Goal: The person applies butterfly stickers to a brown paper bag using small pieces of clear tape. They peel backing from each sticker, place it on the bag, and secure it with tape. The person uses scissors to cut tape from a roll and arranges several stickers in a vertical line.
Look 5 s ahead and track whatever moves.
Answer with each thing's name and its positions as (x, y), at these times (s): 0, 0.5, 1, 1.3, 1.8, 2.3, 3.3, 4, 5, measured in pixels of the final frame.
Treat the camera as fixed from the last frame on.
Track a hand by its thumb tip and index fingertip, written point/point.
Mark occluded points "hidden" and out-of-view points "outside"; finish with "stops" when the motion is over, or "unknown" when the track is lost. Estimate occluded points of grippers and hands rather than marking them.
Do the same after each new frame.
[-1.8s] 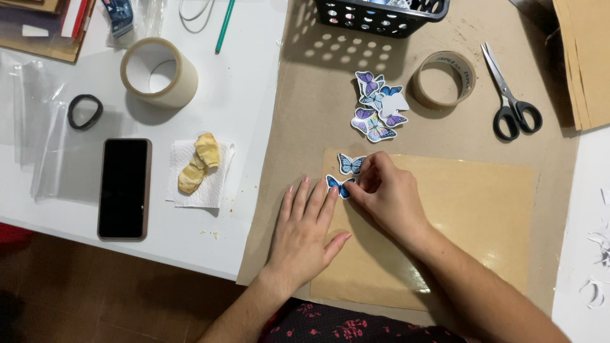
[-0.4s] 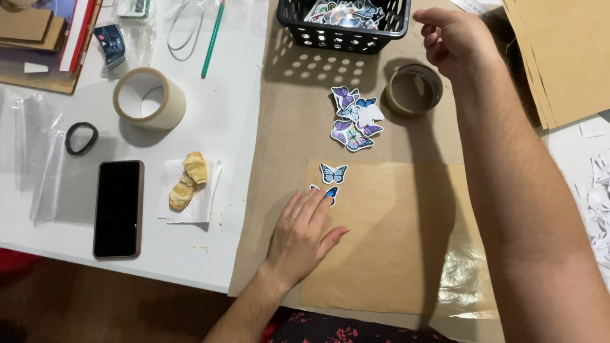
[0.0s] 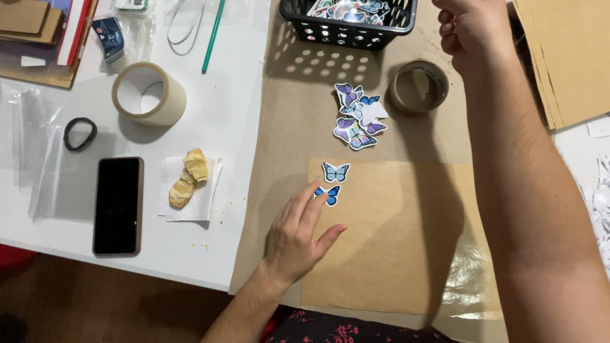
small piece of clear tape: hidden hidden hidden hidden hidden (410, 273) (409, 281) (405, 271) (416, 208)
left hand: (344, 224)/(325, 193) (341, 224)/(324, 195) (324, 219)/(320, 212) (359, 252)/(361, 260) (400, 317)/(412, 297) (408, 291)/(412, 283) (405, 280)/(388, 241) (351, 189)/(350, 184) (365, 118)/(378, 113)
right hand: (438, 6)/(454, 0) (425, 9)/(439, 17) (405, 112)/(402, 115) (404, 223)/(409, 231) (407, 263)/(413, 273) (413, 273)/(414, 275) (434, 302)/(420, 286) (414, 290)/(421, 275) (421, 224)/(422, 209)

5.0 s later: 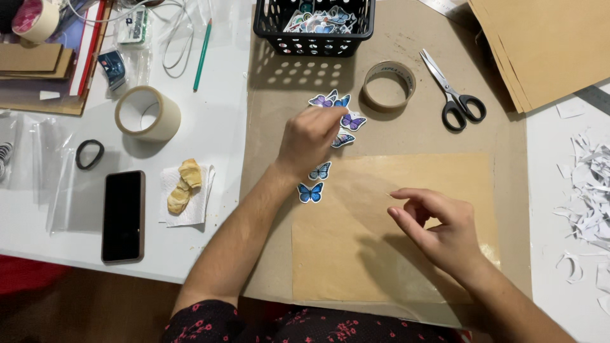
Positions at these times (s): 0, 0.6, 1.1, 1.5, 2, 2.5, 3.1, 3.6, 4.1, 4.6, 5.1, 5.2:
brown tape roll: (389, 86) (389, 86) (389, 86) (389, 86) (389, 86) (389, 86) (389, 86) (389, 86) (389, 86) (389, 86) (382, 122) (373, 164)
purple butterfly sticker: hidden (364, 221) (360, 229) (354, 240) (339, 251) (316, 214) (307, 214) (307, 212) (307, 211) (311, 213) (301, 213) (301, 213)
left hand: (338, 117)/(348, 111) (342, 246)/(352, 234) (343, 257)/(354, 246) (347, 238)/(348, 234) (329, 252)/(329, 243) (328, 264)/(311, 243) (330, 259)/(310, 225) (330, 257)/(309, 231) (330, 256)/(311, 218) (330, 250)/(312, 212) (294, 196)/(296, 169) (314, 186)/(318, 156)
right hand: (396, 209)/(394, 195) (371, 246)/(381, 226) (374, 238)/(373, 233) (373, 248)/(364, 236) (366, 257)/(353, 256) (324, 213)/(324, 209) (315, 212)/(315, 210) (314, 211)/(313, 210) (317, 214)/(327, 201) (374, 139)/(377, 128) (383, 156)/(384, 151) (378, 198)/(375, 190)

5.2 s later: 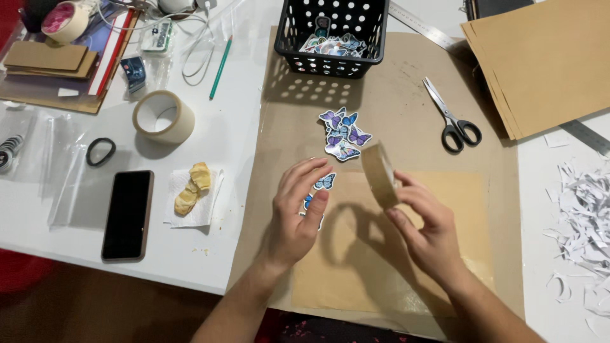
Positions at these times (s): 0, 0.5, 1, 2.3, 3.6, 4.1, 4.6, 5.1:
brown tape roll: (380, 175) (374, 199) (371, 206) (371, 206) (377, 211) (379, 216) (386, 225) (389, 227)
left hand: (326, 191)/(331, 165) (361, 195)/(365, 178) (346, 187)/(359, 180) (357, 190)/(359, 172) (365, 205)/(366, 178) (360, 200)/(365, 187) (364, 206)/(374, 197) (369, 208)/(376, 197)
right hand: (383, 209)/(381, 201) (375, 231)/(367, 222) (364, 235)/(371, 229) (380, 243)/(397, 216) (385, 230)/(399, 230) (383, 239)/(398, 237) (390, 240)/(402, 254) (392, 244)/(403, 260)

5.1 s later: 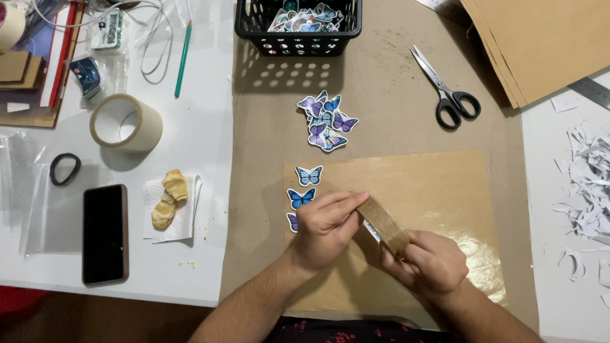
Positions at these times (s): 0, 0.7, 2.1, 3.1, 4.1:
right hand: (388, 240)/(401, 255) (383, 227)/(394, 230) (392, 233)/(416, 233) (392, 234)/(420, 224) (396, 231)/(423, 240)

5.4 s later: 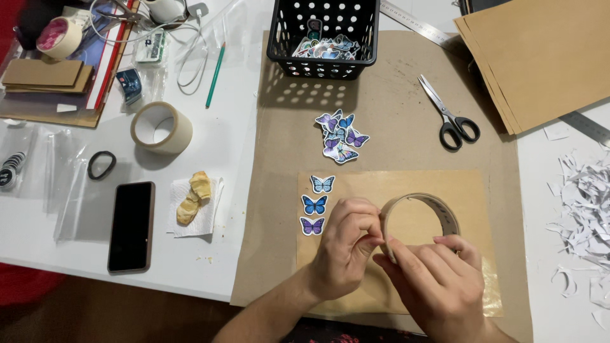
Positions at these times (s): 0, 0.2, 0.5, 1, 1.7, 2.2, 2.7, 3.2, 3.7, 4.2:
brown tape roll: (419, 227) (419, 226) (420, 226) (394, 224) (385, 216) (392, 200) (391, 205) (399, 207) (395, 202) (371, 208)
black-handled scissors: (448, 117) (448, 117) (448, 117) (448, 117) (448, 117) (448, 117) (448, 117) (446, 114) (455, 115) (506, 202)
left hand: (376, 234)/(378, 235) (372, 241)/(373, 234) (381, 238)/(381, 229) (360, 215)/(361, 225) (370, 193)/(368, 195) (389, 168)/(389, 167) (397, 167)/(412, 175) (385, 190)/(415, 176) (392, 180)/(419, 170) (407, 142)/(410, 158)
right hand: (382, 249)/(387, 239) (380, 248)/(394, 246) (379, 248)/(391, 243) (376, 253)/(381, 234) (378, 235)/(383, 196) (384, 216)/(392, 181) (371, 206)/(394, 211) (461, 126)/(457, 120) (456, 137)/(463, 119) (493, 239)/(505, 204)

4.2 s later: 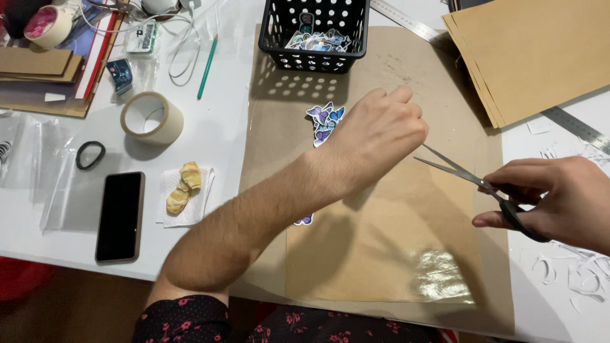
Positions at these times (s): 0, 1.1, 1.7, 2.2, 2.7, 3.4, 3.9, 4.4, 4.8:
brown tape roll: (360, 196) (378, 179) (374, 176) (377, 172) (378, 173) (373, 170) (373, 169) (377, 169) (379, 164)
black-handled scissors: (489, 189) (470, 178) (467, 174) (467, 170) (485, 179) (461, 176) (460, 172) (460, 168) (472, 181)
small piece of clear tape: hidden hidden hidden (437, 87) (440, 73) (441, 76) (439, 66) (424, 66) (420, 58)
left hand: (396, 132)/(398, 147) (378, 152)/(400, 144) (398, 148)/(443, 110) (393, 143)/(432, 90) (394, 152)/(433, 76) (389, 141)/(433, 80) (400, 151)/(425, 69) (386, 144)/(419, 69) (389, 140)/(412, 64)
right hand: (477, 226)/(489, 193) (456, 211)/(474, 180) (458, 204)/(472, 178) (468, 178)/(485, 174) (471, 202)/(489, 182) (453, 206)/(466, 182) (453, 201)/(466, 182) (463, 175)/(478, 174) (464, 205)/(481, 185)

